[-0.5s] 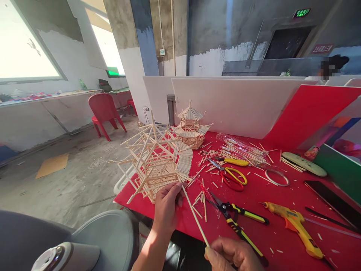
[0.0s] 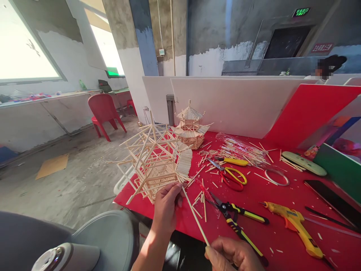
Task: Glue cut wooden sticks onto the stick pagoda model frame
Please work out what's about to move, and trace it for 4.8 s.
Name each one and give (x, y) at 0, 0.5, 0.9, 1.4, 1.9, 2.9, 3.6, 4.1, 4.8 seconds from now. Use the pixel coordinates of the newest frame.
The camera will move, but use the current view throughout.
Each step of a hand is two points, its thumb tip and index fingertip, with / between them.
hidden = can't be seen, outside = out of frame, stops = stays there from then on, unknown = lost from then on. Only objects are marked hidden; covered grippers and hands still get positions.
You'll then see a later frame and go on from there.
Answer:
long wooden stick: (196, 217) (202, 221) (207, 224) (199, 221) (197, 220) (195, 217) (193, 217) stops
left hand: (183, 184)/(185, 187) (183, 182)/(185, 192) (184, 182)/(182, 194) (181, 182)/(181, 194) (177, 179)/(177, 194) (177, 176)/(174, 185) stops

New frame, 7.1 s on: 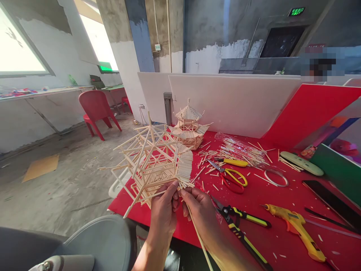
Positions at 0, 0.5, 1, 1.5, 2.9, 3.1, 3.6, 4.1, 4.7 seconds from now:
long wooden stick: (196, 230) (197, 230) (197, 230) (198, 233) (215, 245) (215, 245) (213, 241) (212, 238) (208, 235)
left hand: (178, 181)/(175, 194) (178, 182)/(174, 192) (178, 181)/(175, 192) (178, 191)/(176, 193) (209, 218)/(204, 213) (210, 218)/(206, 213) (207, 215)/(207, 217) (205, 214)/(205, 216) (206, 213)/(205, 210)
right hand: (181, 189)/(180, 201) (182, 189)/(181, 200) (182, 189)/(181, 200) (180, 194)/(178, 203) (208, 218)/(202, 214) (208, 217)/(201, 213) (208, 216)/(202, 210) (207, 215)/(202, 210) (205, 216)/(202, 208)

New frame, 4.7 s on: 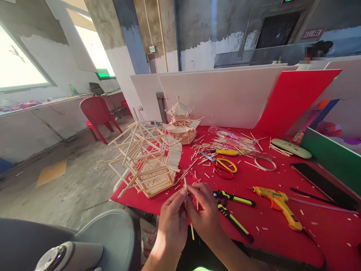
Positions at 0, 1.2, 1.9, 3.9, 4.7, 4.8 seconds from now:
long wooden stick: (189, 209) (183, 200) (185, 192) (187, 195) (183, 194) (184, 195)
red and yellow handled scissors: (219, 164) (219, 164) (219, 164) (220, 207) (215, 206) (218, 210)
black and yellow cutting pliers: (227, 205) (225, 204) (207, 190) (206, 186) stops
left hand: (186, 191)/(188, 190) (192, 180)/(192, 186) (193, 177)/(193, 182) (198, 186)/(198, 201) (196, 184)/(195, 197) (197, 185)/(194, 198)
right hand: (188, 195)/(185, 188) (227, 212)/(231, 203) (209, 183)/(214, 176) (213, 203)/(206, 187) (213, 207)/(204, 187) (213, 210)/(206, 189)

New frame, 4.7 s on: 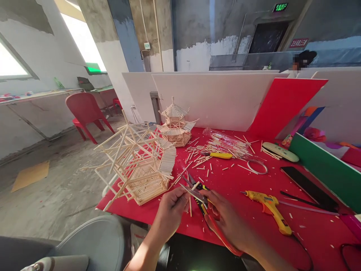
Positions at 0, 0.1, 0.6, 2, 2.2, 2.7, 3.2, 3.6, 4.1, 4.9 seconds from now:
short cut wooden stick piece: hidden hidden hidden hidden (183, 190) (182, 194) (176, 194) (175, 198) (170, 198) (161, 192)
red and yellow handled scissors: (210, 213) (213, 217) (215, 222) (210, 213) (210, 214) (213, 218) (201, 216) (199, 215) (213, 181) (211, 175)
left hand: (191, 193)/(189, 206) (192, 194)/(188, 208) (188, 193)/(188, 203) (189, 188)/(192, 185) (191, 190)/(190, 191) (189, 195)/(181, 197) (176, 194)/(172, 193) (177, 196)/(173, 196) (168, 197)/(166, 194) (160, 197)/(156, 193)
right hand: (208, 216)/(199, 194) (208, 219)/(200, 196) (209, 224)/(202, 211) (211, 216)/(200, 198) (211, 220)/(201, 197) (212, 219)/(201, 199) (208, 225)/(197, 196) (200, 217)/(195, 194) (212, 186)/(215, 174) (163, 196)/(159, 195)

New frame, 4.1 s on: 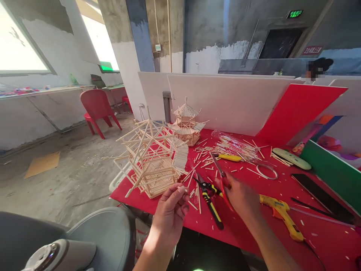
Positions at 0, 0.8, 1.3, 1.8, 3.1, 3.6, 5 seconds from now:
short cut wooden stick piece: (186, 190) (177, 184) (174, 180) (176, 174) (175, 171) stops
red and yellow handled scissors: (223, 181) (223, 173) stops
left hand: (184, 189)/(180, 187) (177, 188)/(172, 185) (174, 182)/(172, 187) (176, 175)/(172, 183) (176, 172)/(173, 173) stops
right hand: (221, 185)/(224, 174) (180, 187)/(176, 186) (185, 184)/(174, 181) (186, 180)/(175, 175) (194, 184)/(191, 180) (199, 187)/(195, 183) (196, 190)/(192, 185)

